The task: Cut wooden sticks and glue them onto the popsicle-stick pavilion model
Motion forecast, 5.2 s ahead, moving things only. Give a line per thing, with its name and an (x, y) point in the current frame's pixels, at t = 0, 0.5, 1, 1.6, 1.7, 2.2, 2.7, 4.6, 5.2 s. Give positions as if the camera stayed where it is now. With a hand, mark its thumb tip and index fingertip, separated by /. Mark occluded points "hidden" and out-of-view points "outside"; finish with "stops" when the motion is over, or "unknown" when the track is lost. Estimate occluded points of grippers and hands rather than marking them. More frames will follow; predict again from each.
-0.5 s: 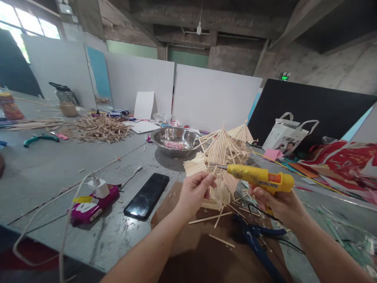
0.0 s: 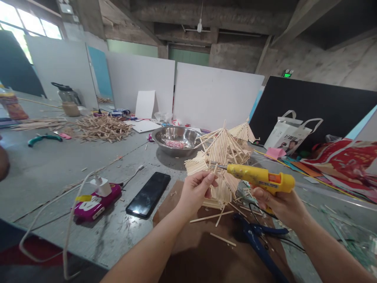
yellow hot glue gun: (265, 179) (261, 181) (242, 144) (227, 146) (227, 146) (234, 144) (232, 150) (251, 151) (254, 152)
short wooden stick piece: (214, 169) (214, 168) (206, 159) (204, 158) (204, 158) (206, 157) (205, 159) (209, 161) (210, 161)
left hand: (215, 175)/(217, 181) (214, 174)/(217, 180) (204, 167)/(206, 174) (203, 166)/(205, 172) (203, 166)/(205, 172) (204, 165)/(205, 172) (204, 162)/(205, 169) (207, 157)/(211, 166) (209, 156)/(210, 165)
right hand: (253, 190)/(251, 187) (250, 194)/(249, 192) (243, 156)/(245, 161) (231, 157)/(237, 161) (231, 157)/(237, 161) (235, 154)/(245, 160) (233, 162)/(237, 165) (249, 163)/(244, 161) (248, 164)/(252, 168)

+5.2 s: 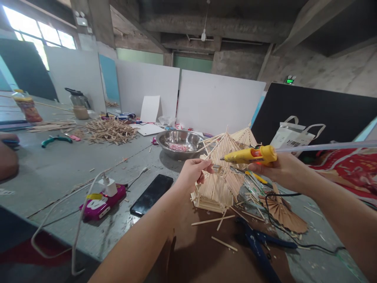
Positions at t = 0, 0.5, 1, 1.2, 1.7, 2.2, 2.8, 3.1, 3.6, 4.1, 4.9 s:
yellow hot glue gun: (254, 156) (255, 157) (286, 161) (297, 162) (304, 170) (302, 195) (300, 207) (300, 210) (304, 219) stops
short wooden stick piece: (213, 164) (213, 164) (209, 162) (211, 162) (210, 161) (200, 167) hidden hidden hidden hidden (226, 182)
left hand: (211, 159)/(213, 168) (211, 158)/(213, 167) (207, 160)/(212, 169) (210, 162)/(211, 170) (211, 161)/(211, 171) (202, 171)/(205, 182) (239, 221)/(235, 231) (237, 226)/(233, 234) (232, 223)/(229, 232) (232, 226)/(228, 234) (225, 184)/(226, 189)

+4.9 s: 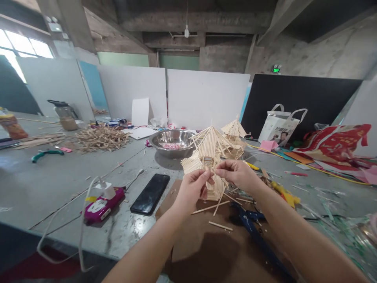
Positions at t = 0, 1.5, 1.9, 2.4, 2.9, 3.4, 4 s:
yellow hot glue gun: (287, 196) (287, 196) (287, 196) (287, 196) (287, 196) (284, 192) (289, 181)
short wooden stick piece: (212, 171) (197, 156) (198, 156) (198, 156) (191, 162) (223, 185) (226, 193)
left hand: (211, 172)/(213, 177) (199, 153)/(196, 159) (199, 152)/(196, 159) (199, 153)/(196, 159) (194, 163)/(192, 168) (226, 186)/(223, 192) (226, 197)/(227, 201)
right hand: (215, 172)/(216, 173) (229, 175)/(231, 180) (234, 177)/(235, 182) (238, 178)/(239, 182) (286, 184)/(285, 188) (282, 194)/(287, 205) (283, 192)/(283, 195)

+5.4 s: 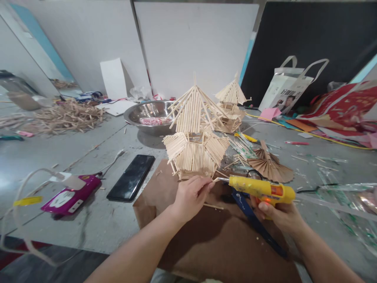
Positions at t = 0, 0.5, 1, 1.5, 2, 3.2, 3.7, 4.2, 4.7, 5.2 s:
yellow hot glue gun: (265, 190) (266, 190) (264, 193) (262, 195) (263, 195) (282, 193) (280, 193) (280, 193) (285, 196) (285, 196)
short wooden stick piece: (217, 180) (217, 179) (216, 178) (216, 178) (215, 178) (172, 139) (173, 135) stops
left hand: (212, 185)/(214, 185) (212, 185)/(214, 185) (214, 182)/(214, 187) (216, 182)/(213, 188) (216, 183)/(213, 188) (173, 141)/(171, 148) (174, 132)/(171, 140) (174, 132)/(169, 139) (174, 131)/(170, 139) (171, 131)/(176, 138)
right hand: (258, 204)/(255, 204) (257, 203)/(256, 204) (254, 206)/(256, 207) (251, 207)/(257, 209) (251, 208)/(258, 210) (261, 194)/(253, 192) stops

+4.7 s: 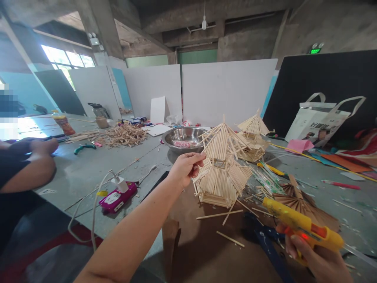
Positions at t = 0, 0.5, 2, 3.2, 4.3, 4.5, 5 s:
yellow hot glue gun: (304, 224) (303, 224) (302, 224) (302, 223) (316, 204) stops
left hand: (206, 154)/(202, 160) (204, 154)/(206, 160) (205, 158)/(209, 161) (200, 157)/(207, 161) (218, 211)/(219, 214) (217, 210)/(218, 211) (230, 215)/(231, 213)
right hand: (290, 234)/(282, 231) (290, 234)/(282, 231) (289, 234)/(281, 231) (288, 234)/(281, 231) (312, 209)/(305, 207) (314, 207)/(305, 204) (311, 209)/(304, 210)

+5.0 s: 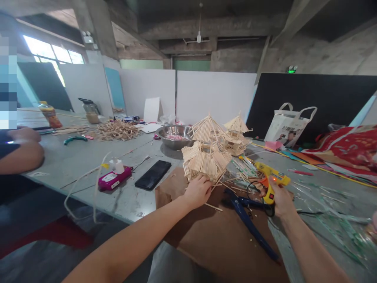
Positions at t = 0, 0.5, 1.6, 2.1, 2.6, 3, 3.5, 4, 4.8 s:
left hand: (212, 188)/(212, 189) (219, 185)/(217, 178) (217, 184)/(215, 179) (214, 188)/(214, 182) (224, 190)/(225, 191) (232, 185)/(234, 185) unknown

